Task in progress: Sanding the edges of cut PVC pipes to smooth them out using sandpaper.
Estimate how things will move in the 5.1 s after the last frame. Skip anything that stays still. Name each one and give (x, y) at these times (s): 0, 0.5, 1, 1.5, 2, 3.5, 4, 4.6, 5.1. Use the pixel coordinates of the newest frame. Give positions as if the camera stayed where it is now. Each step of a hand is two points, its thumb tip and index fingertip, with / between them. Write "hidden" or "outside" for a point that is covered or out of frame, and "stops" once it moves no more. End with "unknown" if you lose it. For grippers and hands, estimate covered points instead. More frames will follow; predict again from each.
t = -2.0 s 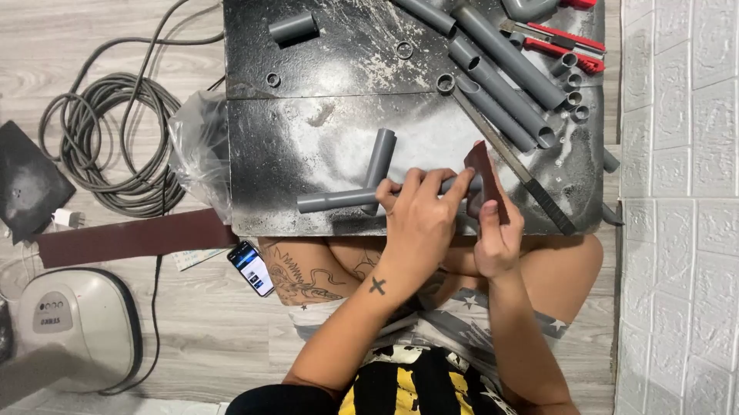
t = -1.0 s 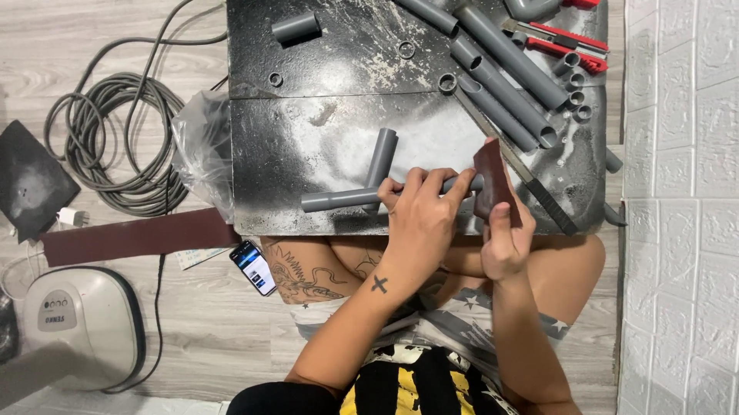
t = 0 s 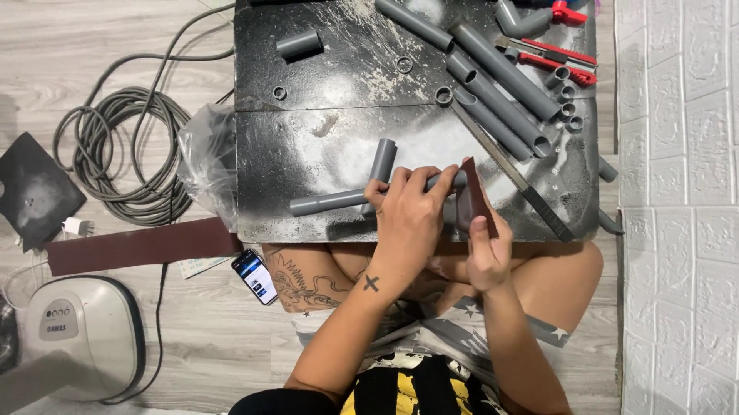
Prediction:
long gray PVC pipe: (378, 194) (384, 196) (379, 196) (388, 202) (382, 198) (388, 205) (383, 206) stops
left hand: (439, 183)/(455, 168) (454, 187)/(464, 174) (449, 185)/(457, 171) (454, 195)/(470, 182) (448, 189)/(463, 174) (453, 200)/(469, 185) (450, 199)/(462, 183) (445, 202)/(461, 187) (441, 202)/(458, 187)
right hand: (476, 216)/(468, 180) (493, 201)/(460, 175) (482, 215)/(467, 174) (502, 213)/(485, 165) (498, 215)/(469, 176) (493, 218)/(462, 195) (499, 219)/(465, 182) (500, 218)/(455, 203) (492, 224)/(449, 213)

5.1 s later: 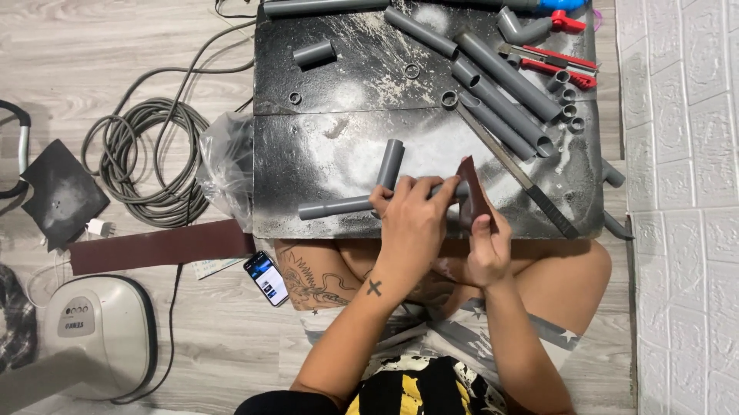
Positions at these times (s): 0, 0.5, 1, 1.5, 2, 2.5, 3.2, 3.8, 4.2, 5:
long gray PVC pipe: (383, 201) (391, 210) (390, 210) (393, 216) (387, 212) (385, 209) (387, 208) (383, 202) (396, 207) (388, 200)
small maroon sandpaper piece: (475, 195) (483, 193) (483, 212) (484, 196) (482, 202) (473, 207) (476, 205) (473, 207) (486, 196) (478, 209)
left hand: (440, 195)/(456, 180) (455, 206)/(466, 192) (458, 203)/(466, 190) (456, 214)/(472, 201) (447, 207)/(461, 191) (443, 208)/(459, 189) (442, 207)/(459, 190) (438, 201)/(454, 182) (448, 210)/(467, 193) (449, 200)/(462, 183)
right hand: (488, 213)/(448, 207) (507, 211)/(465, 225) (506, 228)/(466, 249) (505, 217)/(465, 220) (496, 219)/(460, 209) (487, 230)/(459, 188) (491, 229)/(462, 190) (475, 223)/(465, 181) (486, 219)/(465, 184) (483, 225)/(469, 188)

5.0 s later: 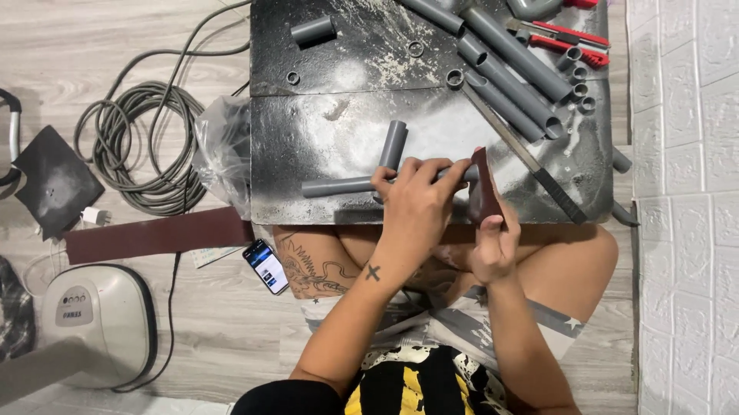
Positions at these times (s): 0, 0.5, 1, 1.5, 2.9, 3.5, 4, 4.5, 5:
long gray PVC pipe: (389, 181) (396, 179) (403, 180) (400, 178) (405, 175) (508, 206) (495, 179) (396, 167) (403, 171)
small maroon sandpaper piece: (484, 189) (494, 179) (506, 173) (502, 179) (515, 163) (544, 179) (543, 173) (510, 172) (501, 152)
left hand: (453, 180)/(467, 163) (463, 180)/(473, 166) (477, 180)/(489, 166) (476, 178)/(485, 163) (483, 174)/(496, 154) (542, 230)/(542, 167) (524, 194)/(523, 147) (480, 163)/(476, 135) (468, 173)/(479, 140)
right hand: (489, 205)/(474, 168) (505, 204)/(492, 175) (525, 199)/(501, 148) (521, 208)/(497, 158) (545, 182)/(511, 147) (579, 188)/(551, 163) (548, 186)/(539, 159) (505, 194)/(504, 147) (494, 170)/(495, 117)

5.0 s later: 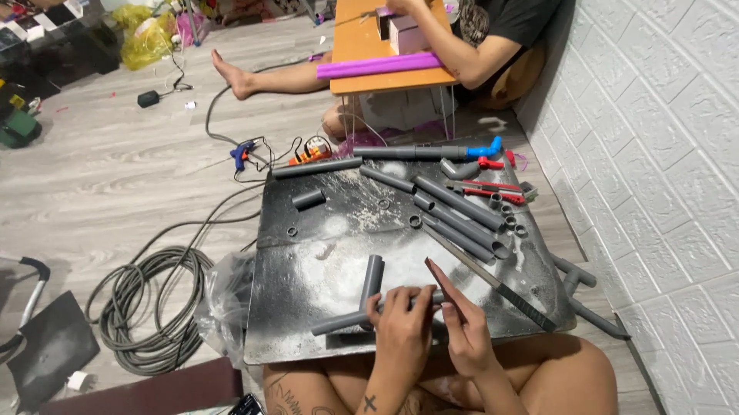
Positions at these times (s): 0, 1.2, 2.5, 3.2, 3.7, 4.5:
long gray PVC pipe: (379, 314) (370, 331) (305, 327) (365, 331) (366, 329) (364, 322)
small maroon sandpaper piece: (445, 290) (446, 299) (679, 387) (446, 321) (446, 318) (446, 312)
left hand: (431, 311)/(431, 284) (427, 325)/(431, 296) (347, 318)/(354, 294) (426, 318)/(418, 295) (431, 320)/(424, 300) (427, 311)/(425, 299)
right hand: (442, 304)/(435, 267) (449, 313)/(437, 280) (737, 404)/(711, 327) (448, 339)/(439, 301) (445, 336)/(439, 297) (447, 322)/(437, 287)

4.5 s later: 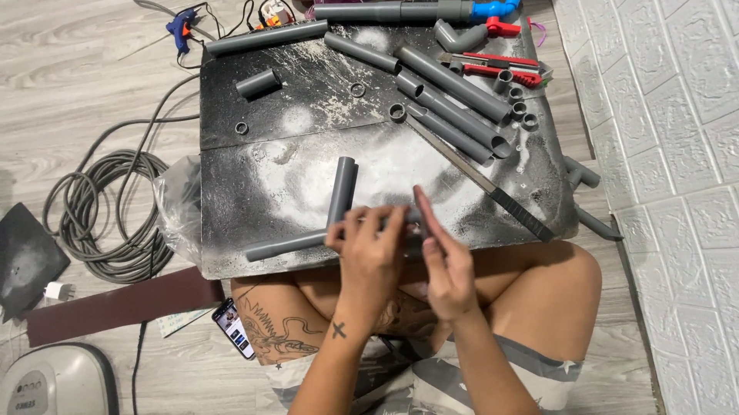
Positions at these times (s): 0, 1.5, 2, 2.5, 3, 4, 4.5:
long gray PVC pipe: (333, 235) (348, 228) (347, 231) (332, 230) (321, 231) (330, 233) (346, 214)
small maroon sandpaper piece: (428, 224) (437, 221) (440, 220) (435, 233) (416, 236) (423, 223) (416, 216)
left hand: (407, 221)/(405, 207) (419, 225)/(421, 213) (424, 229)/(429, 215) (408, 221)/(409, 206) (398, 217)/(396, 203) (403, 227)/(410, 214) (408, 216)/(413, 207)
right hand: (428, 236)/(420, 194) (441, 243)/(439, 195) (441, 248)/(440, 196) (448, 256)/(440, 204) (417, 260)/(411, 213) (429, 256)/(428, 200) (415, 230)/(414, 195)

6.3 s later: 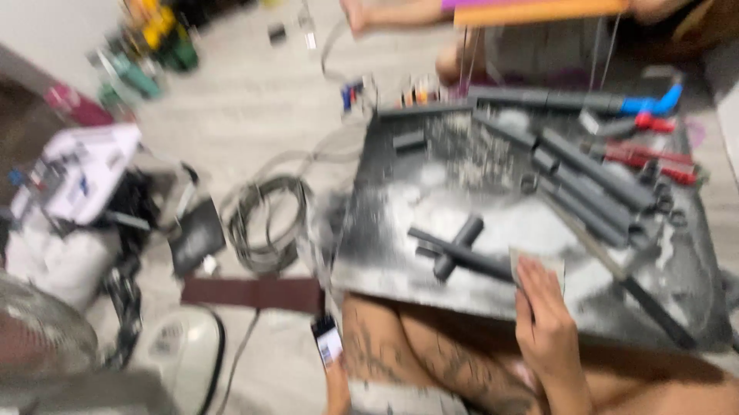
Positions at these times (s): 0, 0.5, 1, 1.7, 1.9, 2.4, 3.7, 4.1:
long gray PVC pipe: (464, 256) (464, 256) (464, 256) (456, 234) (456, 222) (474, 248) (468, 258) (469, 262)
small maroon sandpaper piece: (538, 280) (550, 260) (569, 275) (573, 280) (577, 268) (555, 235) (550, 253) (551, 256)
short gray PVC pipe: (457, 247) (457, 247) (457, 247) (458, 223) (449, 208) (434, 206) stops
left hand: (341, 355)/(335, 347) (369, 326)/(346, 299) (490, 388)/(491, 370) (499, 252)/(501, 233) (503, 235)/(505, 219) (513, 251)/(529, 235) (513, 269)/(529, 246) (505, 261)/(528, 246)
right hand: (517, 295)/(515, 267) (533, 289)/(534, 258) (562, 297)/(561, 265) (578, 296)/(570, 267) (577, 281)/(572, 254) (546, 259)/(555, 221) (543, 280)/(552, 245) (549, 284)/(549, 240)

